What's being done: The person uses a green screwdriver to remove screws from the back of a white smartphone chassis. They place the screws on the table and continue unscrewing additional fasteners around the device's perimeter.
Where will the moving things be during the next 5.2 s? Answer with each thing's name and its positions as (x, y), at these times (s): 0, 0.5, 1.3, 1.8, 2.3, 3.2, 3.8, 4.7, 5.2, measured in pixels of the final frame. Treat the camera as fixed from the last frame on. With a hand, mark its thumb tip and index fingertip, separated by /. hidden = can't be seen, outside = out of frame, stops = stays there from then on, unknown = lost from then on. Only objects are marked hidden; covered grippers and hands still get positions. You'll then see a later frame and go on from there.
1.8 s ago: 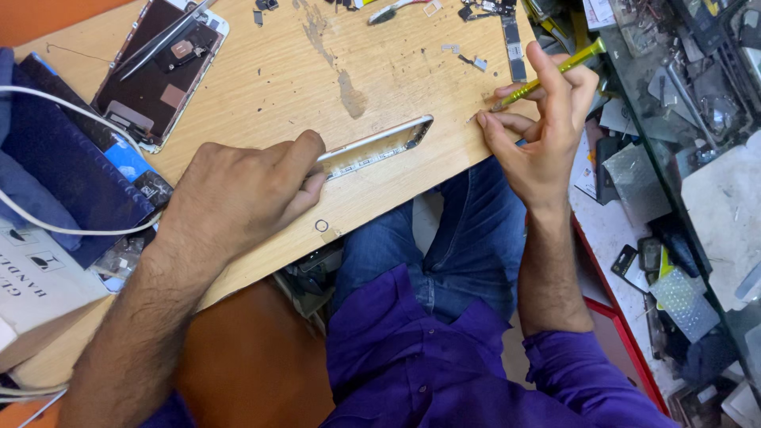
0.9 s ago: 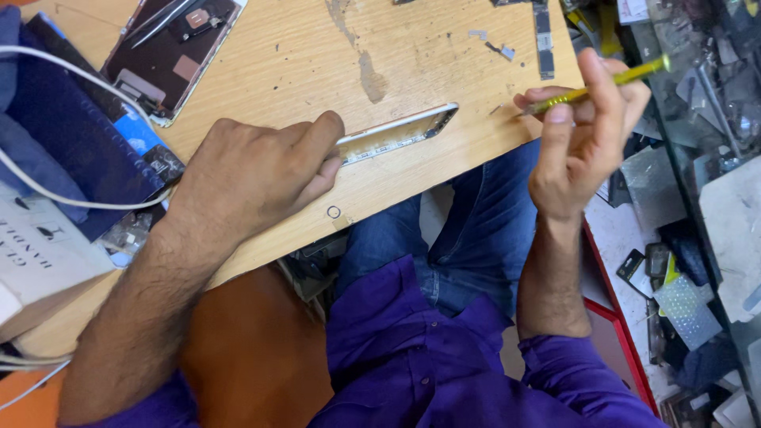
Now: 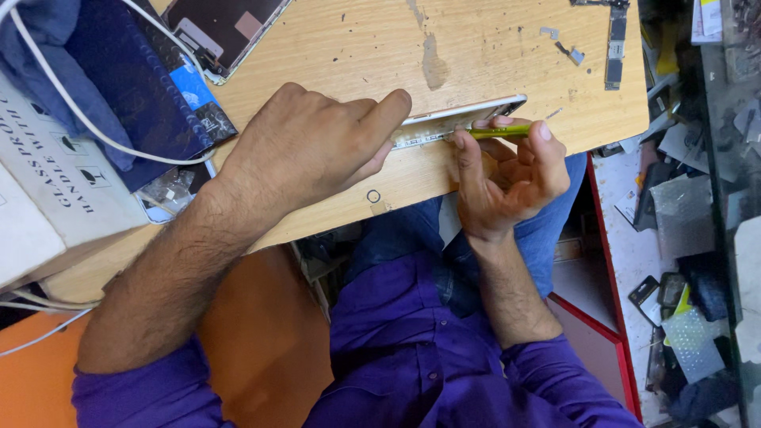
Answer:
green screwdriver: (493, 132) (471, 123) (479, 132) (471, 123) (478, 126) (458, 134) (470, 135) (468, 138) (480, 140)
right hand: (458, 137)/(540, 134) (456, 113)/(497, 106) (462, 130)/(502, 135) (458, 124)/(491, 113) (458, 122)/(501, 116) (453, 132)/(481, 124) (462, 127)/(497, 119) (469, 139)/(501, 129) (462, 140)/(524, 131)

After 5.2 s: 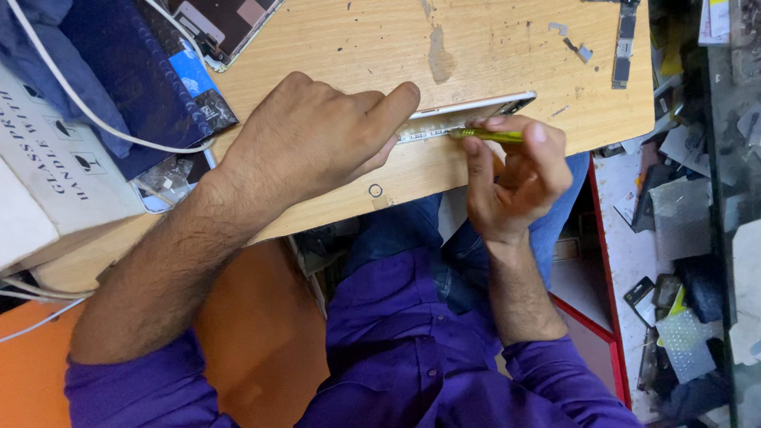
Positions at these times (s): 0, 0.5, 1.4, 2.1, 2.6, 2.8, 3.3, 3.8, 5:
white smartphone chassis: (452, 119) (461, 115) (452, 118) (445, 120) (445, 119) (445, 119) (446, 119) (442, 120) (435, 123)
green screwdriver: (490, 136) (678, 113) (695, 107) (661, 107) (653, 84) (656, 71) (655, 72) (714, 98) (463, 132)
left hand: (389, 127)/(386, 104) (404, 130)/(385, 109) (396, 128)/(377, 108) (391, 129)/(379, 97) (391, 134)/(373, 102) (389, 131)/(372, 105) (386, 134)/(368, 107) (386, 133)/(370, 102) (376, 133)/(378, 99)
right hand: (470, 134)/(537, 127) (674, 113)/(738, 94) (648, 110)/(709, 79) (634, 128)/(611, 109) (627, 114)/(600, 102) (631, 104)/(606, 94) (630, 104)/(603, 89) (687, 109)/(692, 77) (441, 131)/(494, 119)

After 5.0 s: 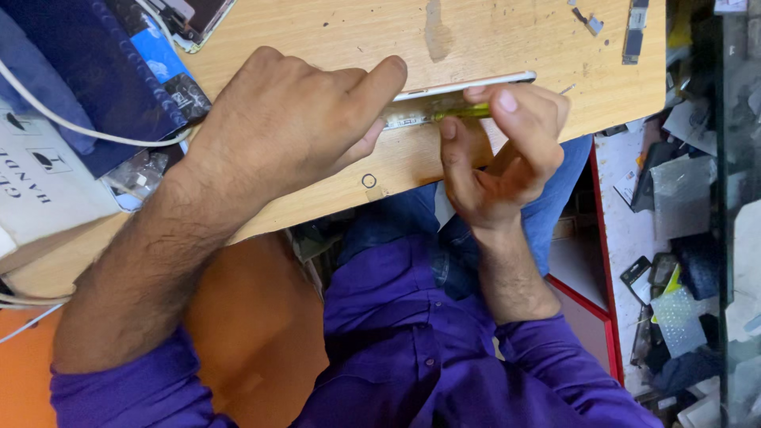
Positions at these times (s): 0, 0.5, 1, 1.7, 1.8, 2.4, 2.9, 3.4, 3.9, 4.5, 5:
white smartphone chassis: (438, 102) (437, 98) (435, 98) (441, 96) (444, 93) (442, 94) (435, 95) (431, 97) (447, 98) stops
green screwdriver: (468, 112) (471, 103) (454, 100) (458, 99) (457, 100) (453, 103) (449, 107) (466, 114) (482, 121) (689, 84) (700, 77)
left hand: (372, 115)/(373, 76) (381, 110)/(361, 82) (385, 111)/(365, 80) (384, 107)/(365, 80) (384, 101)/(360, 82) (386, 106)/(363, 80) (384, 104)/(359, 81) (384, 106)/(364, 79) (380, 117)/(373, 79) (385, 108)/(375, 77) (382, 105)/(372, 73)
right hand: (443, 111)/(505, 97) (433, 105)/(486, 83) (437, 100)/(477, 77) (438, 97)/(480, 77) (442, 94)/(486, 77) (433, 108)/(477, 90) (434, 109)/(473, 92) (445, 117)/(472, 110) (462, 121)/(532, 125) (601, 92)/(687, 58) (597, 101)/(707, 56)

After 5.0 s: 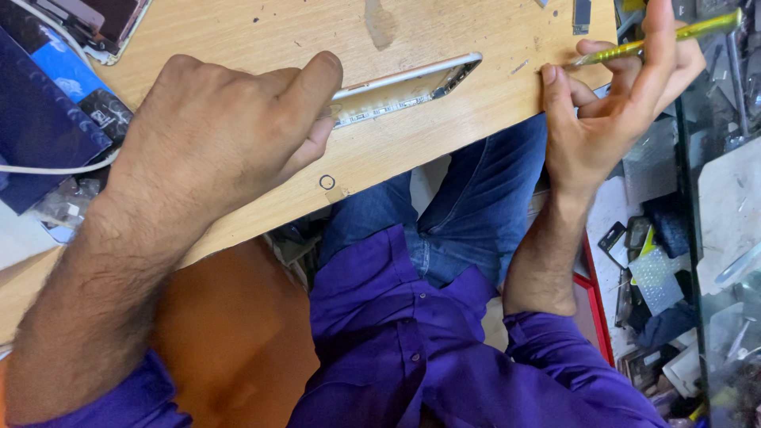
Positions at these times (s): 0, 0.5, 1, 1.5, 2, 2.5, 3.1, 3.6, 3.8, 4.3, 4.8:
green screwdriver: (648, 43) (676, 45) (583, 68) (571, 70) (591, 58) (556, 56) (583, 52) (569, 41) (584, 31) (594, 34) (602, 30)
left hand: (322, 110)/(305, 77) (319, 109)/(304, 73) (323, 108)/(302, 80) (320, 109)/(299, 82) (321, 108)/(297, 87) (324, 111)/(300, 83) (321, 111)/(295, 89) (321, 108)/(296, 86) stops
right hand: (551, 78)/(651, 21) (603, 65)/(653, 26) (557, 80)/(549, 62) (552, 86)/(541, 69) (576, 82)/(557, 63) (548, 81)/(525, 56) (555, 69)/(547, 52) (560, 64)/(539, 45) (575, 61)/(552, 37) (572, 60)/(567, 35) (568, 58)/(571, 35)

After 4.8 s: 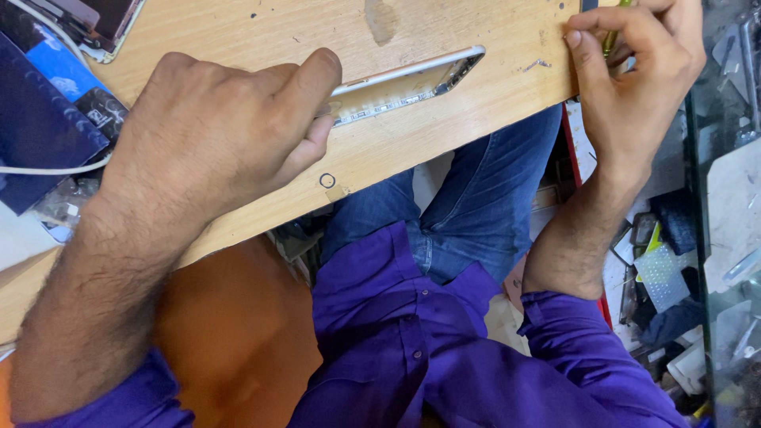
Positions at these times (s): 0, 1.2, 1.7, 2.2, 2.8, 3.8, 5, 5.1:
white smartphone chassis: (392, 88) (401, 113) (383, 140) (379, 132) (368, 130) (336, 134) (349, 125) (353, 114)
green screwdriver: (617, 24) (476, 116) (427, 127) (422, 150) hidden hidden hidden hidden
left hand: (322, 109)/(300, 80) (315, 142)/(309, 110) (338, 195)/(336, 127) (325, 171)/(321, 135) (319, 173)/(309, 140) (312, 169)/(291, 128) (314, 161)/(288, 124) (311, 160)/(287, 120)
right hand: (580, 52)/(584, 29) (448, 131)/(564, 88) (398, 128)/(488, 102) (382, 133)/(486, 115) (348, 149)/(384, 171) (321, 139)/(309, 123) (328, 163)/(330, 143) (330, 153)/(331, 166)

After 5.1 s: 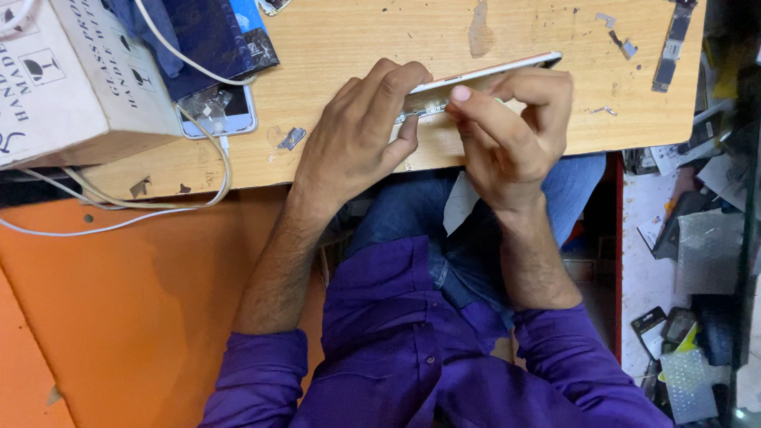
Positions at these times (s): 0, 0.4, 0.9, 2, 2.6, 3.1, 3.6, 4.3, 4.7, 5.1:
white smartphone chassis: (464, 87) (460, 89) (461, 83) (461, 80) (461, 77) (465, 76) (457, 77) (457, 81) (454, 73) (452, 76)
green screwdriver: hidden (558, 112) (646, 63) (499, 77) (478, 76) (454, 89) (454, 94) (451, 100) (440, 96) (442, 95)
left hand: (411, 122)/(420, 72) (413, 119)/(418, 70) (415, 114)/(417, 66) (410, 115)/(414, 64) (409, 112)/(410, 64) (412, 116)/(416, 60) (408, 119)/(409, 66) (408, 123)/(407, 62) stops
right hand: (448, 99)/(462, 91) (513, 106)/(638, 102) (559, 93)/(621, 40) (460, 91)/(553, 63) (445, 91)/(512, 61) (448, 87)/(472, 77) (430, 96)/(475, 88) (436, 105)/(480, 90) (429, 96)/(449, 83) (424, 102)/(469, 87)

